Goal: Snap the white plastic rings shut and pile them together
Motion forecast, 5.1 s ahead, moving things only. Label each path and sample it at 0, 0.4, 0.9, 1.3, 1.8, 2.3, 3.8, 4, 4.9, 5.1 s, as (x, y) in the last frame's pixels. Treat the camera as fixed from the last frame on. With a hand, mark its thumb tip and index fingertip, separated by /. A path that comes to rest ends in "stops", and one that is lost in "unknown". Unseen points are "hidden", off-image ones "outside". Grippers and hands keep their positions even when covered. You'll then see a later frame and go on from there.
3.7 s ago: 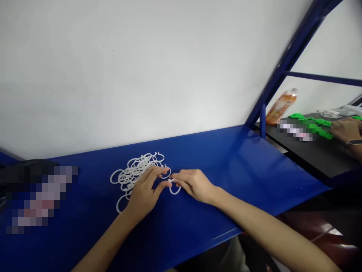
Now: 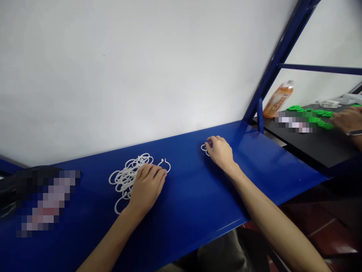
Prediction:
white plastic ring: (165, 166) (171, 175) (179, 186) (177, 187) (174, 189) (205, 141) (203, 145) stops
white plastic ring: hidden hidden hidden hidden hidden (154, 175) (177, 189) (176, 190) (213, 145) (212, 145)
white plastic ring: hidden hidden hidden hidden hidden hidden (152, 172) (152, 172) (157, 175) (161, 175)
left hand: (164, 174)/(166, 171) (173, 184)/(178, 182) (174, 184)/(174, 182) (171, 180)/(175, 184) (167, 177)/(168, 178) (162, 176)/(160, 173) (172, 181)/(171, 183) (172, 181)/(170, 184) (161, 175)/(158, 180) (166, 178)/(163, 182)
right hand: (206, 143)/(207, 141) (174, 173)/(171, 177) (176, 181)/(172, 182) (178, 182)/(175, 182) (174, 185)/(173, 184) (207, 138)/(207, 140) (175, 183)/(170, 184) (175, 185)/(171, 184) (213, 142)/(214, 142) (205, 141)/(204, 139)

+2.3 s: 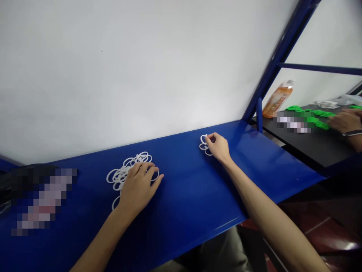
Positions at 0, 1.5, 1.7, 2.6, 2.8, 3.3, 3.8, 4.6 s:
white plastic ring: (153, 174) (176, 187) (175, 189) (212, 144) stops
white plastic ring: hidden (151, 171) (151, 171) (156, 174) (160, 173) (173, 174) (176, 185) (208, 142)
left hand: (161, 174)/(159, 172) (171, 180)/(170, 182) (171, 180)/(169, 183) (160, 174)/(158, 179) (165, 176)/(162, 180) (170, 178)/(167, 170) (164, 178)/(169, 184) (151, 173)/(150, 166)
right hand: (207, 137)/(207, 139) (174, 182)/(169, 183) (175, 184)/(171, 183) (213, 141)/(214, 141) (204, 140)/(204, 138) (176, 169)/(171, 168) (174, 181)/(174, 184) (211, 140)/(210, 138)

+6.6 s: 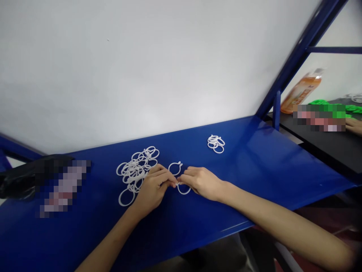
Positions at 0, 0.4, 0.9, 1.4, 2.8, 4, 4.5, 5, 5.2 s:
white plastic ring: (184, 187) (197, 153) (213, 139) (213, 139) hidden hidden hidden hidden hidden
white plastic ring: (175, 168) (175, 168) (175, 172) (174, 170) (205, 136) stops
white plastic ring: hidden hidden hidden hidden hidden (175, 167) (176, 174) (165, 168) (165, 168)
left hand: (172, 177)/(176, 186) (175, 174)/(174, 160) (176, 177)/(175, 167) (179, 175)/(173, 161) (159, 167)/(153, 155) (178, 180)/(179, 179) (170, 172)/(178, 166) (158, 169)/(164, 161) (170, 173)/(176, 163)
right hand: (182, 182)/(180, 184) (201, 148)/(193, 146) (214, 138)/(212, 135) (180, 165)/(183, 167) (209, 132)/(210, 134) (179, 169)/(177, 166) (181, 173)/(176, 175) (185, 165)/(183, 164) (183, 168)/(181, 168)

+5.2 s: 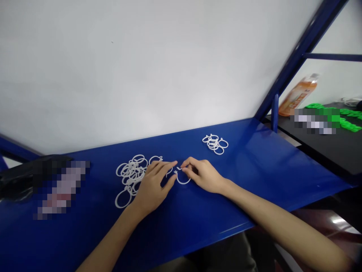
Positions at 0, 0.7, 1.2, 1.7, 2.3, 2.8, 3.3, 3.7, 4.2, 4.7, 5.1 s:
white plastic ring: (183, 176) (183, 182) (207, 145) (208, 144) (205, 145) (200, 145) stops
white plastic ring: (166, 168) (166, 168) (167, 168) (169, 167) (176, 168) (180, 179) (185, 175) (214, 142) (213, 144) (212, 144) hidden
white plastic ring: (155, 161) (155, 161) (155, 161) (155, 161) (155, 161) (155, 161) (155, 161) (156, 161) (163, 163) (173, 175) (183, 176)
left hand: (172, 173)/(177, 164) (174, 172)/(173, 172) (163, 177)/(172, 168) (167, 175)/(172, 168) (173, 172)/(175, 171) (175, 173)/(174, 173) (176, 174)/(175, 175) (167, 170)/(163, 159) (164, 171)/(170, 163) (177, 176)/(180, 175) (173, 172)/(176, 173)
right hand: (184, 169)/(182, 169) (180, 177)/(178, 179) (208, 140)/(207, 140) (209, 139)/(210, 140) (190, 159)/(188, 150) (180, 174)/(180, 176) (184, 169)/(180, 171) (213, 141)/(210, 139) (211, 142)/(209, 140) (182, 175)/(176, 167) (183, 171)/(178, 171)

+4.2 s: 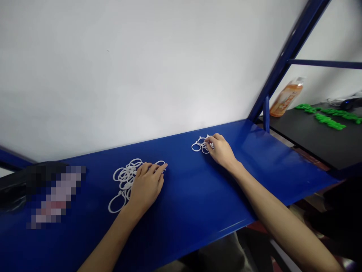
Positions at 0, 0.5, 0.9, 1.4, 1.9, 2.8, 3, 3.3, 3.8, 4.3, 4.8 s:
white plastic ring: (160, 165) (170, 177) (180, 177) (184, 173) (220, 139) stops
white plastic ring: hidden (162, 184) (162, 184) (162, 184) (164, 183) (177, 180) (180, 182) (184, 191) (195, 161) (215, 149) (215, 153)
left hand: (162, 173)/(167, 165) (174, 178)/(177, 176) (171, 174)/(173, 175) (173, 176)/(173, 173) (168, 180)/(169, 176) (174, 179)/(173, 179) (176, 179)/(173, 180) (180, 192)/(175, 193) (169, 173)/(168, 168) (153, 171)/(156, 167) (144, 168)/(143, 164)
right hand: (207, 143)/(205, 142) (179, 176)/(174, 169) (180, 173)/(175, 172) (182, 171)/(178, 171) (222, 136)/(221, 137) (179, 177)/(174, 170) (180, 177)/(175, 177) (181, 186)/(178, 188) (191, 160)/(188, 160) (216, 146)/(212, 147) (214, 147)/(213, 145)

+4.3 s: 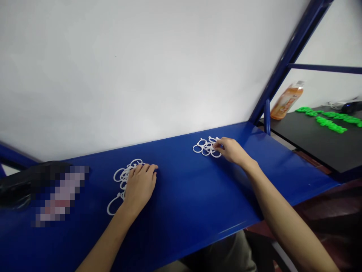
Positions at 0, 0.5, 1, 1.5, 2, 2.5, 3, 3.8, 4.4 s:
white plastic ring: hidden hidden (165, 170) (176, 173) (185, 182) (185, 189) (184, 183) (222, 145) (224, 150)
bunch of white plastic rings: (130, 178) (135, 177) (148, 178) stops
left hand: (155, 172)/(158, 168) (146, 169)/(145, 164) (167, 174)/(170, 174) (172, 178)/(175, 179) (178, 179)/(178, 178) (174, 177)/(178, 183) (177, 177)/(177, 177) (171, 176)/(171, 169) (171, 175)/(172, 176)
right hand: (217, 148)/(214, 148) (215, 149)/(214, 147) (188, 169)/(184, 162) (182, 173)/(179, 171) (181, 178)/(180, 178) (182, 185)/(181, 189) (178, 180)/(183, 176) (220, 139)/(218, 140) (220, 139)/(221, 140)

